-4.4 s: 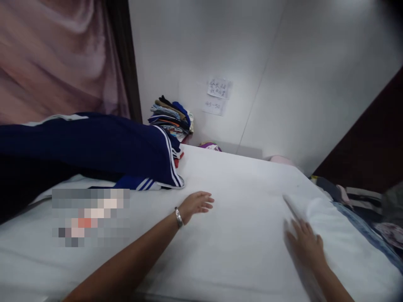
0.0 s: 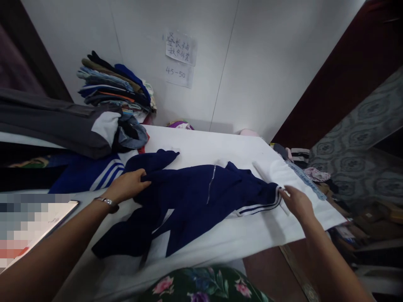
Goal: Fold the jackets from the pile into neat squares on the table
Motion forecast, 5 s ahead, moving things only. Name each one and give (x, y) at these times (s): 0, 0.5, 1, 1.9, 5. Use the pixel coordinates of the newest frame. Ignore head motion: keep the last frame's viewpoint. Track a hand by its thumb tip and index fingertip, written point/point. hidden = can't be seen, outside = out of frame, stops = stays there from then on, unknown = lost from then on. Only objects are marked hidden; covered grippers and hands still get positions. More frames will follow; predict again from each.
navy zip jacket with white trim: (190, 200) (190, 200) (189, 209) (186, 208) (195, 206)
left hand: (151, 181)/(146, 180) (152, 174)/(141, 175) (128, 203)/(133, 187) (137, 214)/(134, 197) (139, 158)/(141, 165)
right hand: (277, 190)/(279, 190) (233, 187)/(226, 183) (242, 210)/(234, 214) (238, 173)/(237, 175) (240, 162)/(245, 164)

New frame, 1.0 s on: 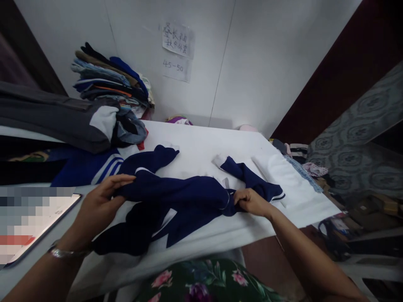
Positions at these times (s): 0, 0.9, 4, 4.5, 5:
left hand: (129, 195)/(134, 180) (138, 205)/(134, 190) (138, 152)/(141, 159) (134, 143)/(133, 147) (104, 122)/(110, 112)
right hand: (240, 202)/(232, 206) (237, 167)/(236, 169) (239, 157)/(243, 159) (239, 161)/(243, 161) (238, 162)/(242, 162)

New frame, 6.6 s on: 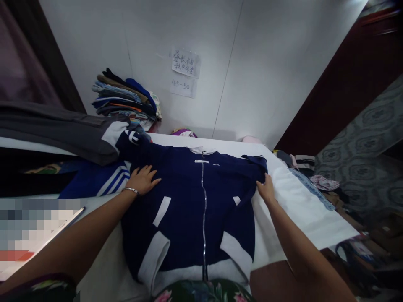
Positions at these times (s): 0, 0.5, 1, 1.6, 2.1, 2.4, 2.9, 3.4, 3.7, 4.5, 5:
navy zip jacket with white trim: (196, 211) (199, 214) (198, 216) (198, 211) (197, 205) (197, 201) (197, 201) (196, 207) (196, 209) (194, 212) (195, 213)
left hand: (159, 179)/(156, 171) (165, 235)/(161, 236) (148, 216)/(142, 221) (173, 185)/(170, 174) (174, 187)/(175, 175) (172, 185)/(175, 175) (173, 186)/(177, 180) (173, 185)/(173, 176) stops
right hand: (255, 182)/(260, 174) (248, 229)/(250, 236) (251, 219)/(244, 216) (215, 174)/(211, 169) unknown

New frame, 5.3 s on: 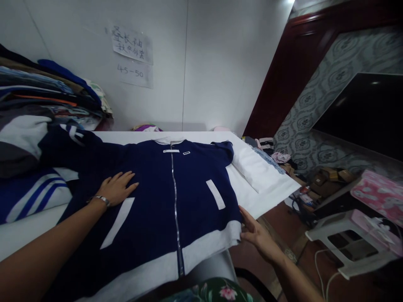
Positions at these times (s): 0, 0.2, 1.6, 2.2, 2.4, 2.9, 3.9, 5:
navy zip jacket with white trim: (165, 207) (165, 206) (172, 203) (171, 199) (172, 199) (172, 201) (173, 201) (168, 213)
left hand: (136, 183)/(133, 175) (136, 183)/(133, 174) (133, 186)/(130, 177) (133, 186)/(129, 176) (134, 186)/(129, 176) (134, 185)/(128, 175) (135, 185)/(129, 175) (166, 175)/(172, 179)
right hand: (240, 231)/(237, 205) (235, 229)/(238, 205) (224, 172)/(223, 167) (225, 152)/(224, 149) (230, 140)/(228, 140) (234, 157)/(236, 150) (250, 143)/(248, 143) (237, 196)/(236, 185)

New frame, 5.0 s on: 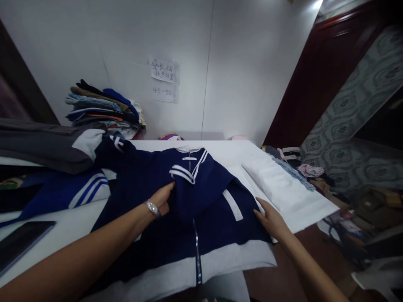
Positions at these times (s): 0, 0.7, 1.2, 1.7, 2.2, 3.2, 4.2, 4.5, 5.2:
navy zip jacket with white trim: (183, 218) (191, 204) (172, 209) (168, 210) (174, 206) (176, 190) (171, 209) (169, 211) (166, 216)
left hand: (183, 180)/(188, 185) (172, 97)/(190, 97) (130, 95)/(147, 96) unknown
right hand: (253, 209)/(253, 198) (240, 211)/(235, 195) (191, 242)/(191, 220) (197, 226)/(194, 210) (200, 213)/(201, 199) (204, 218)/(200, 198) (217, 223)/(213, 206) (217, 275)/(208, 247) (204, 254)/(195, 231)

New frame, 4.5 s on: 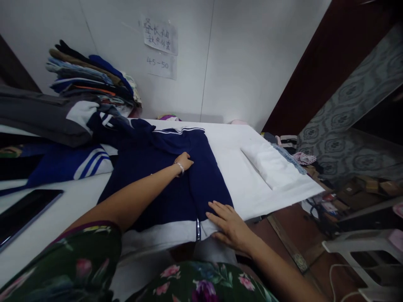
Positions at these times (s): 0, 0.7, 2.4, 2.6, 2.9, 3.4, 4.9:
left hand: (193, 161)/(189, 157) (184, 165)/(186, 161) (137, 105)/(138, 107) (144, 99)/(148, 99) (185, 163)/(192, 163) (173, 160)/(178, 154) (174, 191)/(166, 188)
right hand: (213, 237)/(206, 217) (203, 221)/(195, 203) (197, 173)/(202, 163) (197, 172)/(202, 162) unknown

